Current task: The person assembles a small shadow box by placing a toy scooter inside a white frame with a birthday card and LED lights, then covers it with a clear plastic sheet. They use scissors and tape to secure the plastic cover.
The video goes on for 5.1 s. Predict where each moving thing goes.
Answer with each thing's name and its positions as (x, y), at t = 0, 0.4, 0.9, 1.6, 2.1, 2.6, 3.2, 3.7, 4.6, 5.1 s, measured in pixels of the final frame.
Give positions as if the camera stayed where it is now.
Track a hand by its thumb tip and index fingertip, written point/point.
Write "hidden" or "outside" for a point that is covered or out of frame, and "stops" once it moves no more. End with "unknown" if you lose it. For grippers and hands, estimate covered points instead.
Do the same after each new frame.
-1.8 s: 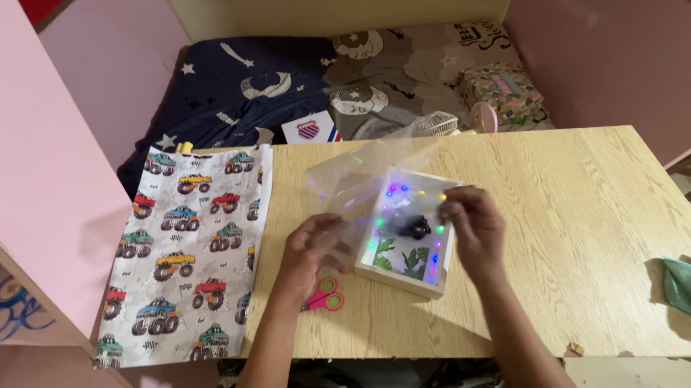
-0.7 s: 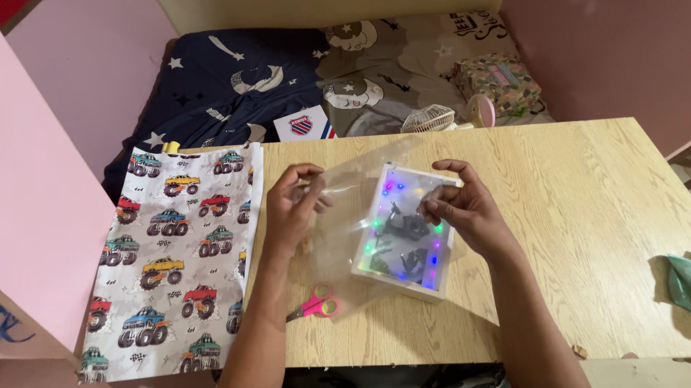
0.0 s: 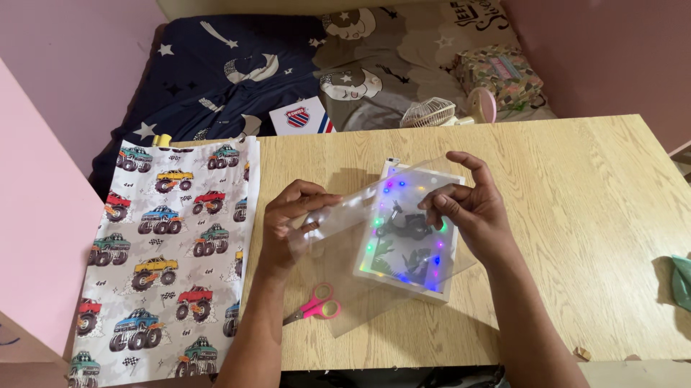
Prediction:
clear plastic sheet: (380, 239) (386, 246) (375, 253) (375, 273) (375, 277) (378, 283) (379, 283) (378, 285) (374, 297) (374, 302)
left hand: (325, 216)/(337, 198) (330, 225)/(342, 210) (348, 253)/(360, 214) (389, 225)/(397, 201) (379, 215)/(387, 195) (367, 204)/(378, 195) (383, 224)/(389, 203) (386, 233)/(391, 221) (390, 223)/(384, 215) (389, 227)/(385, 221)
right hand: (440, 196)/(450, 157) (440, 201)/(437, 168) (427, 209)/(423, 186) (416, 219)/(416, 182) (416, 218)/(424, 176) (414, 228)/(406, 196) (413, 221)/(411, 203) (414, 215)/(414, 207) (408, 228)/(407, 219) (404, 233)/(408, 219)

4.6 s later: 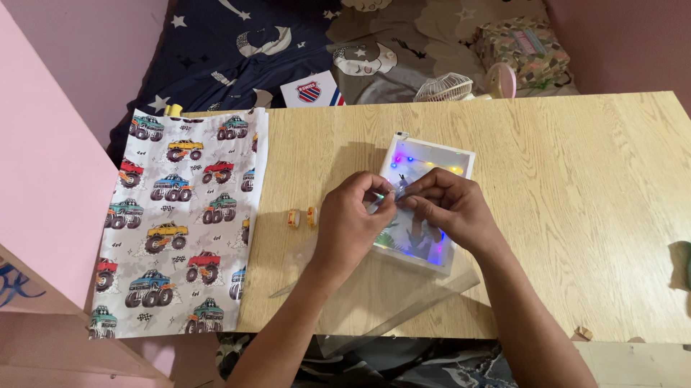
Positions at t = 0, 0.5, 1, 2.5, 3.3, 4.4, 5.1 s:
left hand: (394, 197)/(389, 189) (394, 201)/(390, 196) (391, 197)/(385, 194) (398, 215)/(388, 183) (376, 202)/(377, 193) (379, 200)/(374, 187) (385, 204)/(375, 198)
right hand: (413, 203)/(413, 195) (408, 208)/(413, 195) (406, 202)/(415, 200) (408, 209)/(401, 197) (401, 205)/(402, 207) (402, 206)/(409, 191) (401, 207)/(405, 201)

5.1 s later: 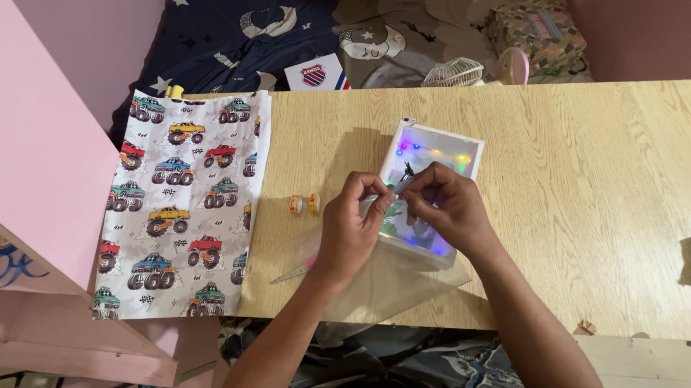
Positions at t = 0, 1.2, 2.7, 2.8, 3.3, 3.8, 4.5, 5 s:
clear plastic sheet: (376, 269) (370, 268) (369, 271) (369, 271) (367, 270) (367, 271) (371, 282) (364, 296)
left hand: (392, 195)/(382, 188) (391, 207)/(388, 197) (386, 196)/(390, 193) (385, 191)/(392, 190) (383, 189)/(383, 180) (389, 196)/(382, 187) (388, 199)/(382, 191) (368, 215)/(360, 207)
right hand: (408, 198)/(412, 193) (406, 196)/(417, 187) (397, 205)/(411, 186) (396, 206)/(410, 185) (397, 206)/(403, 194) (400, 207)/(408, 200) (428, 242)/(436, 212) (422, 257)/(426, 230)

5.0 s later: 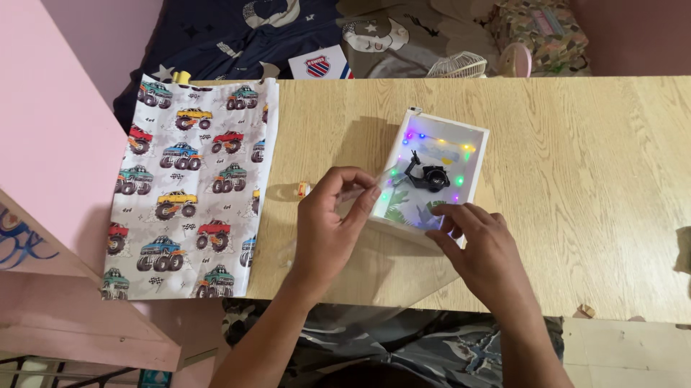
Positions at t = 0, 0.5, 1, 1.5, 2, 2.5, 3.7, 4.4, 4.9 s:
clear plastic sheet: (373, 269) (378, 286) (382, 294) (380, 304) (380, 310) stops
left hand: (379, 189)/(371, 182) (349, 214)/(345, 201) (373, 241)/(365, 229) (364, 242)/(355, 235) (363, 242)/(352, 235) (376, 252)/(367, 243) (376, 251)/(367, 244) (376, 252)/(367, 246) (384, 253)/(372, 245)
right hand: (429, 234)/(433, 209) (409, 240)/(413, 213) (414, 238)/(418, 231) (412, 247)/(414, 238) (408, 253)/(414, 240) (404, 254)/(408, 241) (408, 255)/(409, 246) stops

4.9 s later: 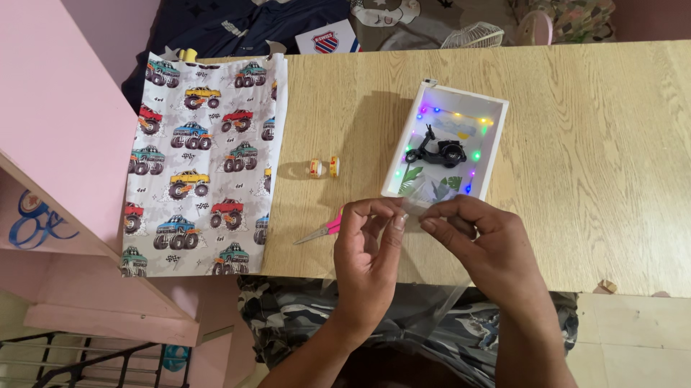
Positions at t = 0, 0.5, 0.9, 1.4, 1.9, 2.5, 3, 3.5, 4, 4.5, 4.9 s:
left hand: (404, 222)/(392, 214) (404, 221)/(394, 213) (407, 228)/(397, 228) (393, 216)/(372, 221) (389, 213)/(367, 217) (391, 211)/(370, 209) (394, 214)/(371, 211) (385, 210)/(380, 196) (387, 211)/(381, 200) (393, 215)/(388, 204) (391, 214)/(386, 205)
right hand: (431, 226)/(432, 217) (430, 226)/(429, 219) (420, 221)/(421, 217) (414, 219)/(422, 212) (408, 223)/(415, 206) (410, 216)/(417, 206) (411, 213)/(420, 206) (418, 221)/(427, 201) (415, 221)/(424, 203) (414, 221)/(425, 205) (416, 224)/(425, 210)

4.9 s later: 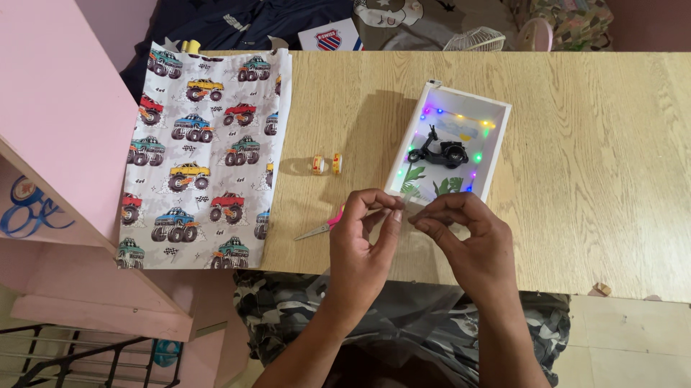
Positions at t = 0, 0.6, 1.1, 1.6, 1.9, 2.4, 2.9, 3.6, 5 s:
left hand: (398, 212)/(393, 202) (408, 222)/(403, 212) (399, 213)/(385, 212) (399, 212)/(383, 208) (403, 214)/(386, 204) (416, 225)/(400, 207) (425, 237)/(411, 213) (416, 230)/(411, 216) (412, 211)/(406, 205)
right hand: (421, 222)/(430, 210) (422, 219)/(432, 205) (414, 218)/(424, 212) (416, 220)/(424, 213) (417, 219)/(425, 211) (422, 217)/(432, 210) (433, 219)/(439, 210) (433, 227)/(448, 207) (424, 213)/(433, 215)

